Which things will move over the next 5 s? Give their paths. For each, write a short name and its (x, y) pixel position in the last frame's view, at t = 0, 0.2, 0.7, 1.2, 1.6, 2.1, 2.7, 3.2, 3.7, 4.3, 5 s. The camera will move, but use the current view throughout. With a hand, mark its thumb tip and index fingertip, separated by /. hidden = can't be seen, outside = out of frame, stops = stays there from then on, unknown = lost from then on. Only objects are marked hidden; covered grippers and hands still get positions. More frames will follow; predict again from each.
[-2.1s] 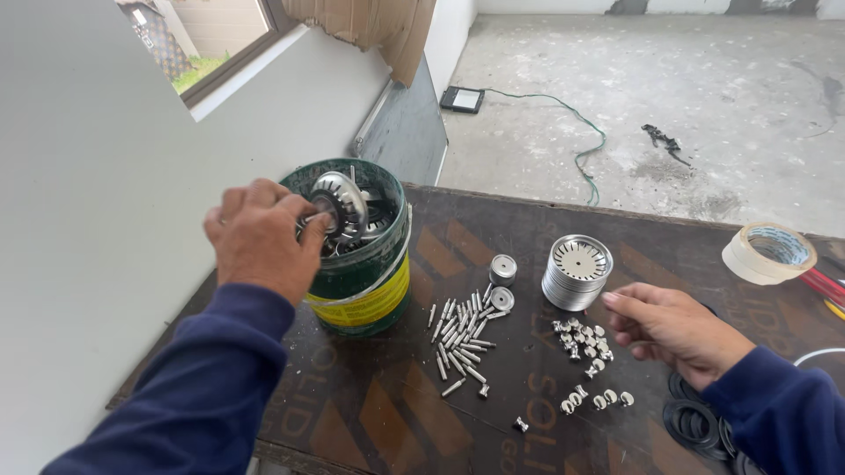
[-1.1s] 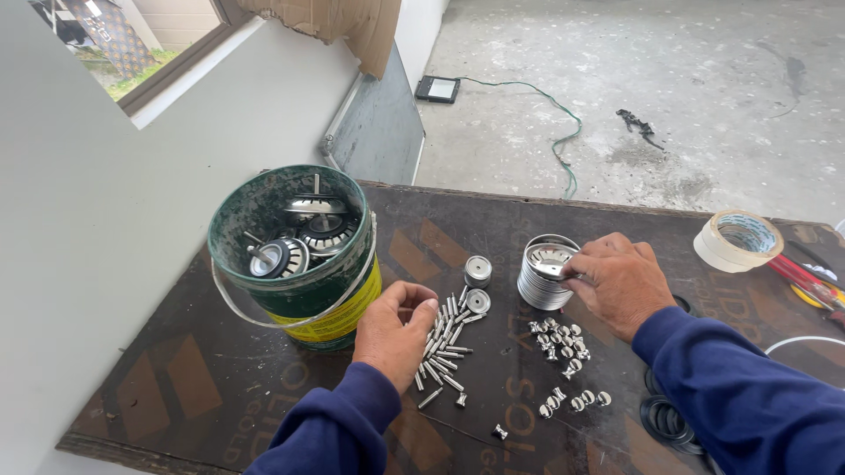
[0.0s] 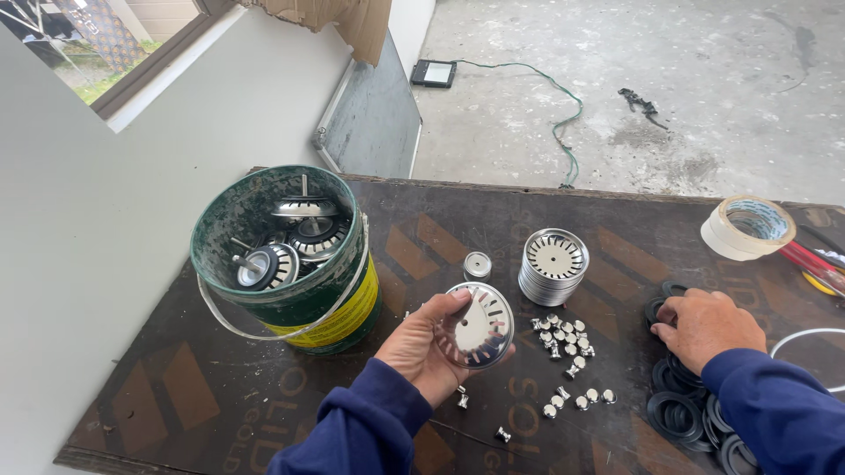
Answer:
slotted steel strainer basket: (474, 325) (470, 328) (481, 341) (479, 321) (475, 326) (403, 355) (418, 348) (440, 337) (455, 321) (455, 317) (415, 355)
black rubber gasket ring: (663, 313) (668, 327) (504, 344) (451, 373) (453, 348) (372, 364) (398, 351) (429, 340) (444, 324) (429, 324) (344, 361)
small round steel washer: (474, 301) (474, 301) (474, 301) (473, 301) (472, 301) (471, 301) (488, 311) (475, 312) (451, 314) (452, 309) (417, 346)
left hand: (462, 293)/(477, 296) (469, 297)/(483, 290) (445, 300)/(486, 305) (441, 282)/(500, 282) (438, 278)/(478, 273) (355, 314)/(394, 306) (374, 309)/(416, 302) (399, 298)/(438, 293) (421, 277)/(459, 273) (420, 271)/(459, 268) (385, 305)/(408, 306)
right hand: (656, 329)/(663, 321) (661, 327)/(669, 323) (520, 357)/(521, 332) (482, 364)/(487, 278) (478, 345)/(479, 286) (472, 317)/(474, 304) (491, 328)/(494, 316) (487, 300)/(486, 288) (475, 348)/(469, 325) (445, 351)/(436, 273) (481, 347)/(482, 337)

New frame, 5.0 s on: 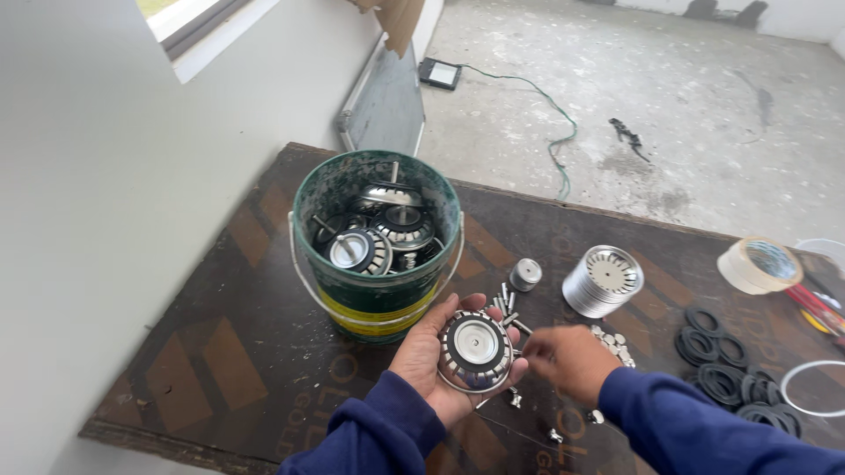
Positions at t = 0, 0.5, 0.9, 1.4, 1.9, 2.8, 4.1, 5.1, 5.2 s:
slotted steel strainer basket: (474, 351) (479, 345) (498, 324) (526, 317) (536, 320) (667, 298) (588, 278) (595, 284) (596, 280)
black rubber gasket ring: (475, 342) (479, 336) (501, 317) (529, 308) (544, 317) hidden hidden hidden hidden
small round steel washer: (475, 342) (479, 336) (501, 317) (531, 308) (547, 317) hidden hidden hidden hidden
left hand: (451, 296)/(475, 300) (453, 291)/(483, 294) (474, 277)/(509, 277) (503, 270)/(543, 271) (519, 271)/(556, 273) (619, 313)/(637, 332) (547, 274)/(553, 291) (556, 276)/(565, 294) (552, 277)/(561, 294)
right hand: (527, 354)/(526, 345) (504, 404)/(514, 400) (566, 317)/(563, 305) (555, 320)/(552, 293) (560, 326)/(567, 316) (647, 331)/(630, 309) (621, 284)/(610, 258) (604, 290)/(624, 286) (612, 290)/(628, 280)

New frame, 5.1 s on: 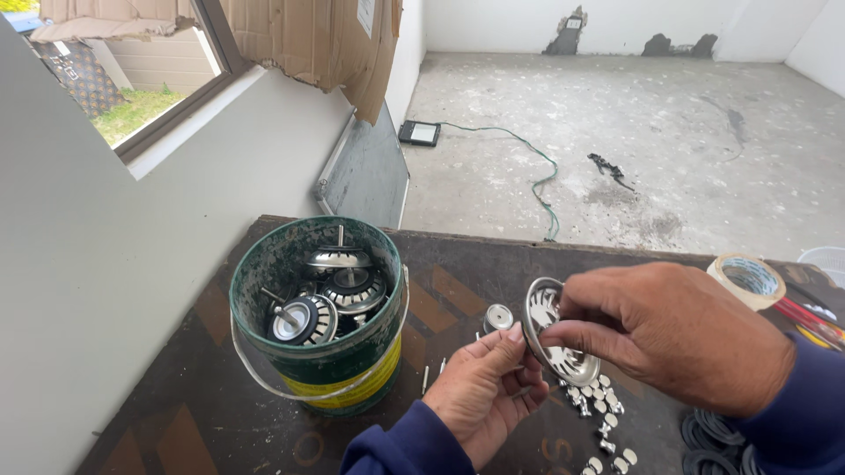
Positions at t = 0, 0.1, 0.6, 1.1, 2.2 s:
small chrome knob: hidden hidden (545, 317) hidden (549, 340)
left hand: (518, 328)/(530, 345) (516, 328)/(528, 344) (502, 319)/(511, 339) (499, 322)/(511, 345) (506, 334)/(512, 360)
right hand: (564, 339)/(585, 329) (572, 337)/(588, 322) (537, 334)/(526, 304) (564, 325)/(563, 315) (549, 355)/(547, 324)

